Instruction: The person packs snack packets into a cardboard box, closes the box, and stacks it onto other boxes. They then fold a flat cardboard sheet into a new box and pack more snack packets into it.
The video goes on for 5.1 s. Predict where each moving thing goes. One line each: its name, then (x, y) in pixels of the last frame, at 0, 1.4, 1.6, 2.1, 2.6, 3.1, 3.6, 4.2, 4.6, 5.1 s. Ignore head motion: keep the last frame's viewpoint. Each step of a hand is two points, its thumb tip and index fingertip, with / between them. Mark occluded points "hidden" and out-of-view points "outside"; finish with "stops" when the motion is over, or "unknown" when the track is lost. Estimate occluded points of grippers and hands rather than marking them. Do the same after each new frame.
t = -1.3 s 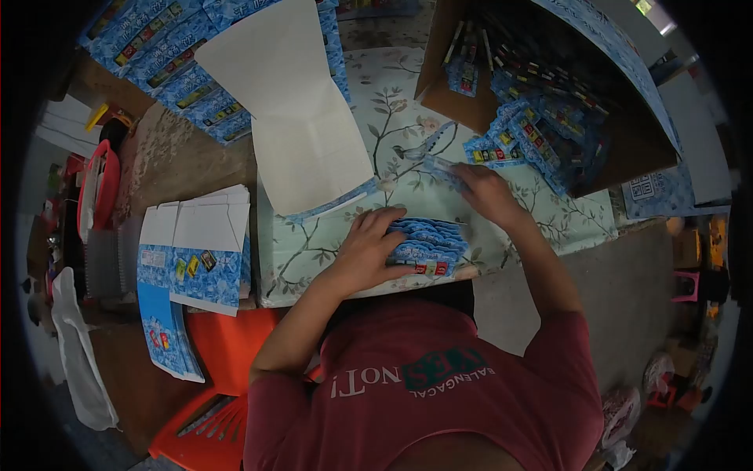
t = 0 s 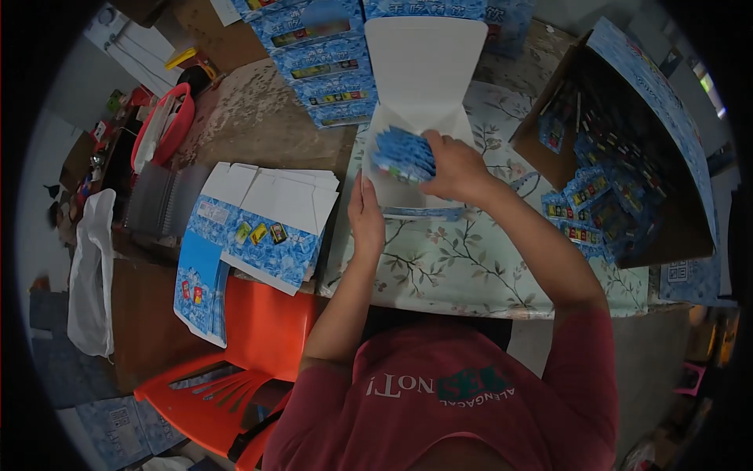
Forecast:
blue snack display box with white interior: (418, 147) (388, 153) stops
bunch of blue snack packets: (404, 155) (404, 190) stops
bunch of blue snack packets: hidden hidden hidden hidden (554, 226) (565, 222) (494, 250) (499, 264) (505, 279) (506, 282)
left hand: (364, 180)/(362, 169) (491, 240)/(492, 215) (491, 240)/(491, 214) (490, 239)/(491, 214) (522, 223)/(511, 204) (538, 257)/(536, 226) (483, 256)/(461, 194) (478, 269)/(478, 222) (485, 286)/(500, 235) (483, 290)/(493, 254)
right hand: (416, 190)/(426, 139) (618, 167)/(616, 171) (627, 148)/(623, 153) (626, 165)/(626, 165) (566, 248)/(572, 240) (589, 225)/(591, 218) (516, 269)/(520, 239) (551, 236)/(538, 231) (543, 254)/(540, 252) (534, 237)/(539, 238)

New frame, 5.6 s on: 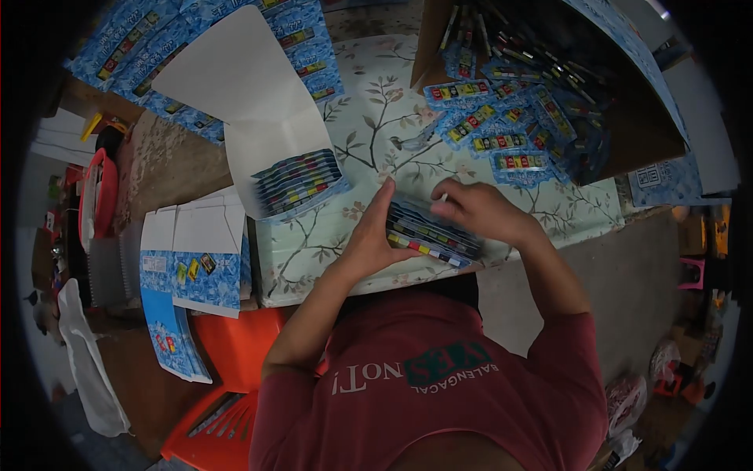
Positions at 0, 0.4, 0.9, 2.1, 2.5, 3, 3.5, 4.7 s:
bunch of blue snack packets: (432, 233) (432, 204) (250, 133) (288, 148) stops
bunch of blue snack packets: hidden hidden hidden hidden hidden (498, 99) (465, 165) (443, 204)
left hand: (417, 253)/(394, 182) (417, 227)/(394, 163) (305, 179)/(282, 165) (406, 216)/(405, 188) (404, 213)/(403, 188) (406, 204)/(397, 176) (445, 164)/(428, 157) (414, 212)/(412, 204)
right hand: (441, 214)/(444, 194) (447, 238)/(448, 183) (275, 153)/(258, 106) (467, 27)/(491, 18) (460, 18)/(473, 11) (521, 97)/(523, 94) (487, 177)/(511, 149) (502, 178)/(504, 179)

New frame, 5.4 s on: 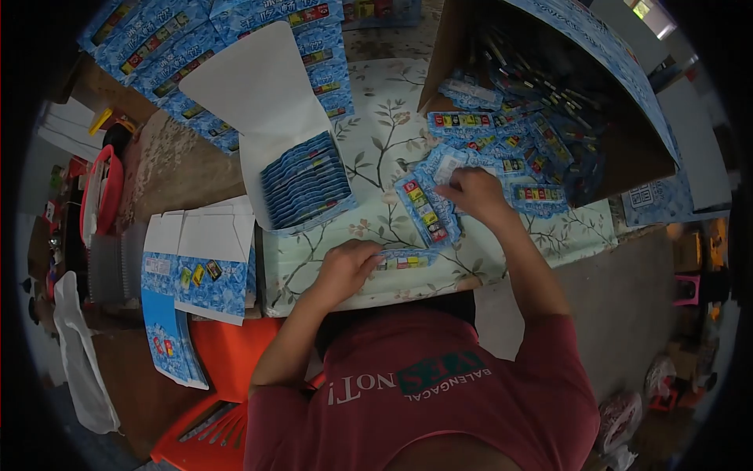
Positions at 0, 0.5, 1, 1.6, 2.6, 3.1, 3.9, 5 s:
bunch of blue snack packets: (402, 259) (423, 248) (428, 242) (396, 202) (415, 236) (489, 186) (480, 188) (373, 161)
left hand: (378, 259)/(379, 249) (397, 256)/(396, 248) (404, 247)/(403, 238) (399, 234)/(376, 205) (405, 261)/(404, 229) (466, 203)/(484, 169) (483, 211)/(452, 151) (257, 179)/(255, 192)
right hand: (441, 192)/(443, 183) (396, 178)/(407, 164) (478, 158)/(486, 148) (443, 210)/(446, 190) (437, 252)/(431, 205) (494, 201)/(509, 155) (490, 221)/(500, 182) (338, 139)/(351, 144)

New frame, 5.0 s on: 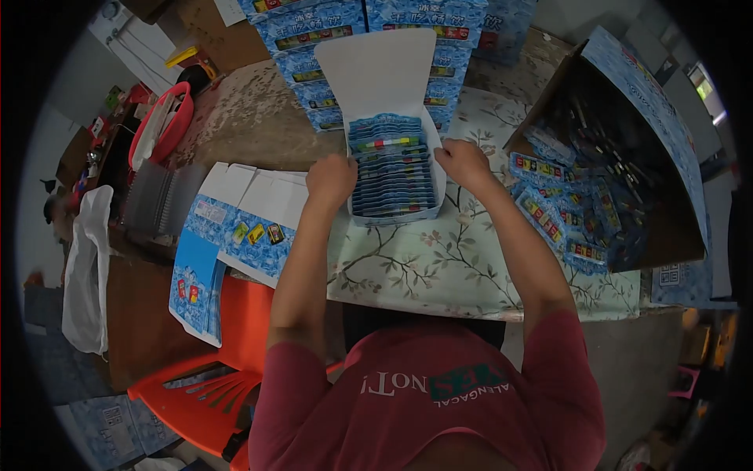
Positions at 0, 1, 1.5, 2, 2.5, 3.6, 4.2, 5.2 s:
blue snack display box with white interior: (391, 153) (457, 200) (459, 202) (460, 203) (469, 203) (464, 217) (468, 226) (465, 228)
left hand: (351, 162)/(343, 174) (417, 165)/(405, 164) (430, 171)/(421, 170) (435, 195)/(424, 188) (436, 207)/(412, 191) (441, 267)/(453, 236) (442, 281)/(459, 246) (433, 274)/(411, 229)
right hand: (438, 152)/(447, 160) (500, 179)/(503, 171) (483, 220)/(494, 202) (417, 161)/(427, 174) (505, 173)/(519, 151) (477, 278)/(476, 243) (475, 281)/(476, 255) (486, 271)/(493, 249)

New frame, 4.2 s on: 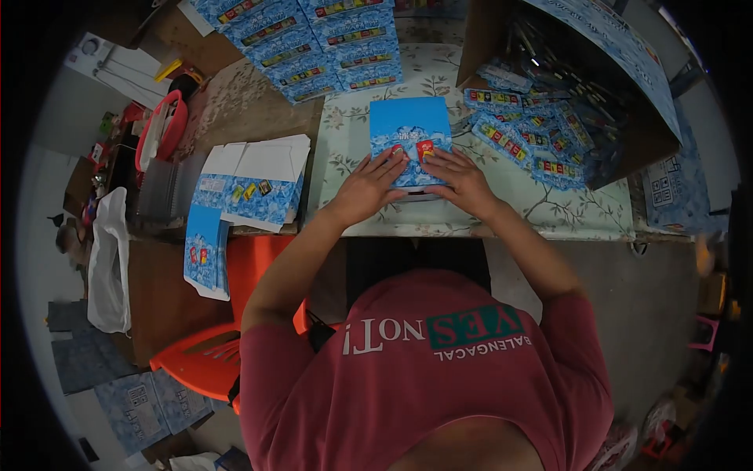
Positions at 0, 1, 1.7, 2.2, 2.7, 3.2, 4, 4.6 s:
blue snack display box with white interior: (411, 144) (408, 144) outside outside stops
foldable blue and white cardboard box blank: (245, 188) (245, 188) (245, 188) (242, 198) (199, 67) (113, 163) (242, 106) (397, 66)
left hand: (400, 196)/(406, 162) (392, 192)/(362, 153) outside (289, 216)/(274, 207) (135, 99)/(133, 97) (45, 252)/(47, 246) (107, 195)/(114, 177) (318, 18)/(331, 8)
right hand: (429, 192)/(425, 168) (438, 181)/(437, 159) outside (395, 131)/(392, 128) (324, 111)/(311, 95) (345, 204)/(363, 174) (364, 54)/(363, 26) (441, 74)/(440, 64)

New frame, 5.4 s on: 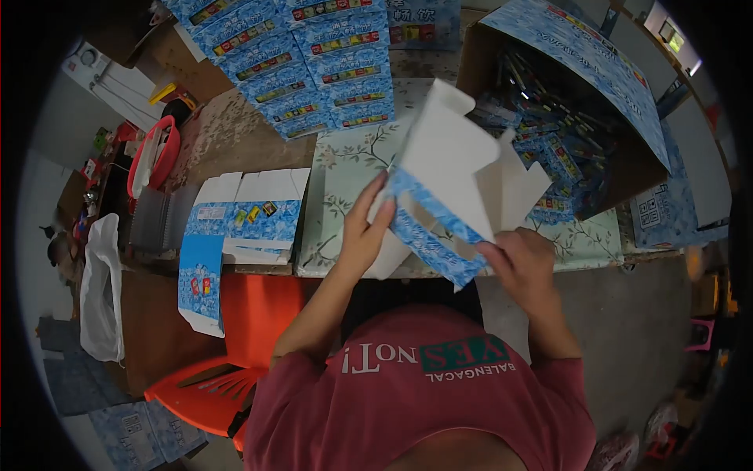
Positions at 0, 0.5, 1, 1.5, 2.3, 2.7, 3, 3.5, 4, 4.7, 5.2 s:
foldable blue and white cardboard box blank: (453, 194) (385, 175) (399, 135) (400, 207) (389, 192) (384, 191) (390, 196) (388, 191) (389, 200) (394, 208) (355, 224)
left hand: (390, 205)/(383, 178) (351, 202)/(320, 182) (368, 162)/(373, 159) (333, 222)/(302, 197) (350, 210)/(338, 170) (348, 208)/(324, 184) (347, 197)/(356, 192) (347, 191)/(351, 181) (358, 213)/(337, 195) (336, 193)/(352, 197) (369, 201)/(359, 184)
right hand: (485, 240)/(498, 241) (386, 278)/(382, 263) (474, 92)/(470, 84) (382, 212)/(398, 214) (421, 221)/(421, 202) (366, 170)/(359, 160) (388, 181)/(378, 171) (389, 173)/(383, 171) (415, 105)/(414, 110) (410, 202)/(393, 162) (475, 118)/(468, 114)

